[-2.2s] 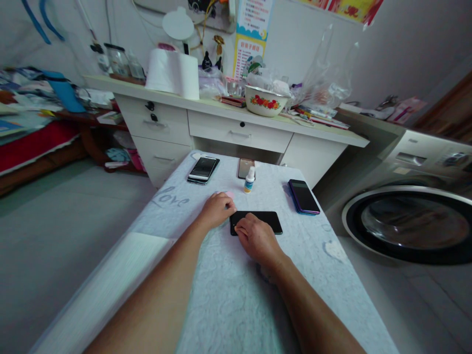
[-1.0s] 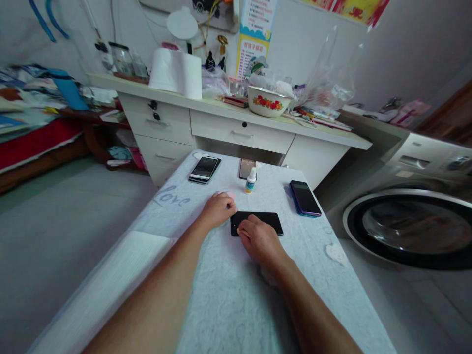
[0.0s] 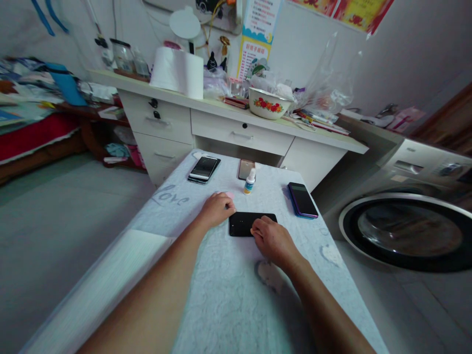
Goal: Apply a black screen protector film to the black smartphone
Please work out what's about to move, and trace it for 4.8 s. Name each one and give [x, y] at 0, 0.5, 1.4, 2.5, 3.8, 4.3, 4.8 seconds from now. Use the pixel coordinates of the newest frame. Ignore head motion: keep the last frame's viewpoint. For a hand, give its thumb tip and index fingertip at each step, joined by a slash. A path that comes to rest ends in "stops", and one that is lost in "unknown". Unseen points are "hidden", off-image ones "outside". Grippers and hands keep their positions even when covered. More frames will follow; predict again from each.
small yellow cleaning cloth: [252, 231] [247, 231] [261, 230] [254, 233] [254, 232] [266, 232] [265, 231]
right hand: [255, 230]/[254, 234] [252, 233]/[247, 234] [265, 231]/[262, 232] [258, 234]/[256, 235] [258, 232]/[256, 235] [270, 232]/[268, 233] [267, 231]/[266, 233]

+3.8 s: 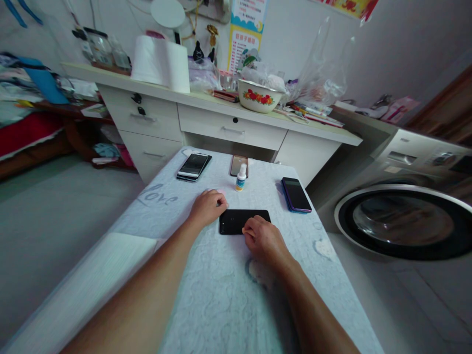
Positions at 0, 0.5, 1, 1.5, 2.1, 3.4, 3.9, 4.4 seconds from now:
small yellow cleaning cloth: [243, 230] [256, 229] [254, 229] [233, 231] [252, 231] [251, 231] [257, 230] [268, 229]
right hand: [247, 230]/[246, 233] [260, 230]/[258, 231] [257, 228]/[256, 231] [236, 231]/[236, 235] [255, 231]/[254, 233] [254, 230]/[253, 233] [260, 230]/[259, 232] [272, 229]/[271, 231]

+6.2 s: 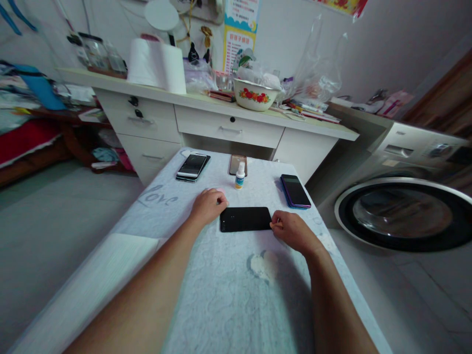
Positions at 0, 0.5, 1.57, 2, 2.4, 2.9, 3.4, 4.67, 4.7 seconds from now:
small yellow cleaning cloth: [271, 225] [268, 219] [265, 213] [262, 221] hidden hidden hidden hidden hidden
left hand: [225, 202]/[224, 205] [225, 202]/[224, 205] [225, 206]/[225, 208] [217, 211]/[224, 212] [214, 220]/[227, 212] [214, 224]/[228, 213] [215, 225]/[228, 213] [222, 226]/[230, 213] [222, 226]/[231, 213]
right hand: [275, 225]/[274, 227] [270, 218]/[269, 220] [266, 213]/[264, 215] [265, 220]/[263, 224] [267, 221]/[266, 224] [269, 220]/[269, 224] [270, 218]/[270, 222] stops

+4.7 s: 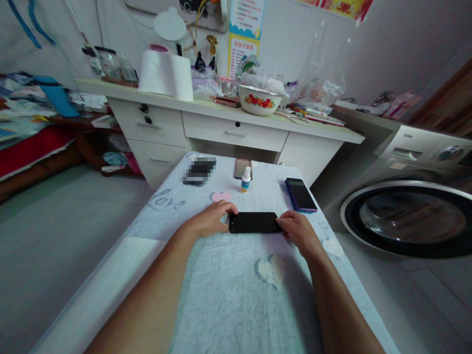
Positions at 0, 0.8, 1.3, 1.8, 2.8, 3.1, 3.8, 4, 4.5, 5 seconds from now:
black smartphone: [254, 222] [262, 214] stops
small yellow cleaning cloth: hidden hidden [282, 205] [263, 206] [269, 206] [264, 206] [252, 207] [249, 207] [241, 207] hidden
left hand: [230, 230]/[238, 217] [241, 220]/[241, 214] [239, 216]/[240, 210] stops
right hand: [278, 220]/[279, 223] [289, 204]/[290, 208] [284, 206]/[282, 206] [267, 210]/[261, 206] [272, 208]/[267, 208] [260, 209]/[254, 209] [257, 210]/[250, 207] [262, 209]/[256, 206] [245, 212]/[237, 212] [243, 213]/[234, 209]

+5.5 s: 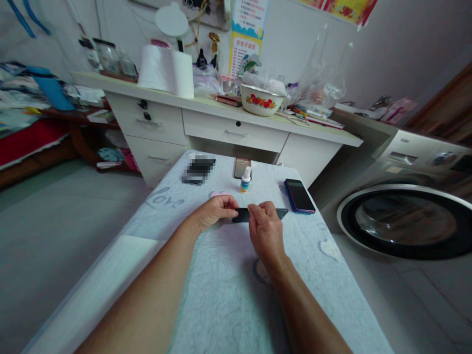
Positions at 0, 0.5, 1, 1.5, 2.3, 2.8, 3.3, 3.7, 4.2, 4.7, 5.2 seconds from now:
small yellow cleaning cloth: hidden hidden [253, 207] [242, 208] hidden hidden hidden hidden hidden hidden hidden
right hand: [254, 213]/[245, 211] [242, 214]/[233, 206] [259, 213]/[250, 210] [248, 213]/[239, 213] [256, 213]/[248, 209] [253, 213]/[245, 211] [248, 214]/[240, 210] [254, 213]/[245, 208] [253, 213]/[247, 207] [252, 214]/[245, 207] [251, 216]/[245, 207]

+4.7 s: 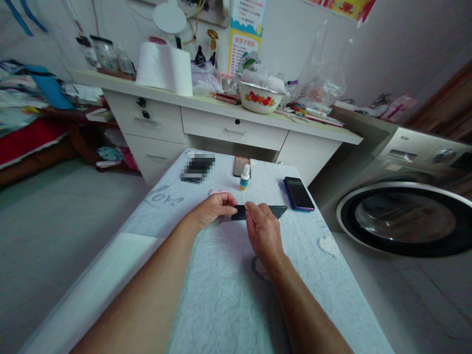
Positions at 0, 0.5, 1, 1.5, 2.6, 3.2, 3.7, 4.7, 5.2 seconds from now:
small yellow cleaning cloth: hidden hidden [247, 205] [256, 204] hidden hidden [260, 205] [255, 205] [252, 205]
right hand: [250, 211]/[244, 205] [249, 213]/[243, 204] [251, 211]/[245, 204] [260, 208]/[255, 202] [238, 212]/[236, 207] [251, 210]/[246, 206] [264, 207]/[259, 206] [248, 211]/[242, 207] [257, 209]/[252, 205]

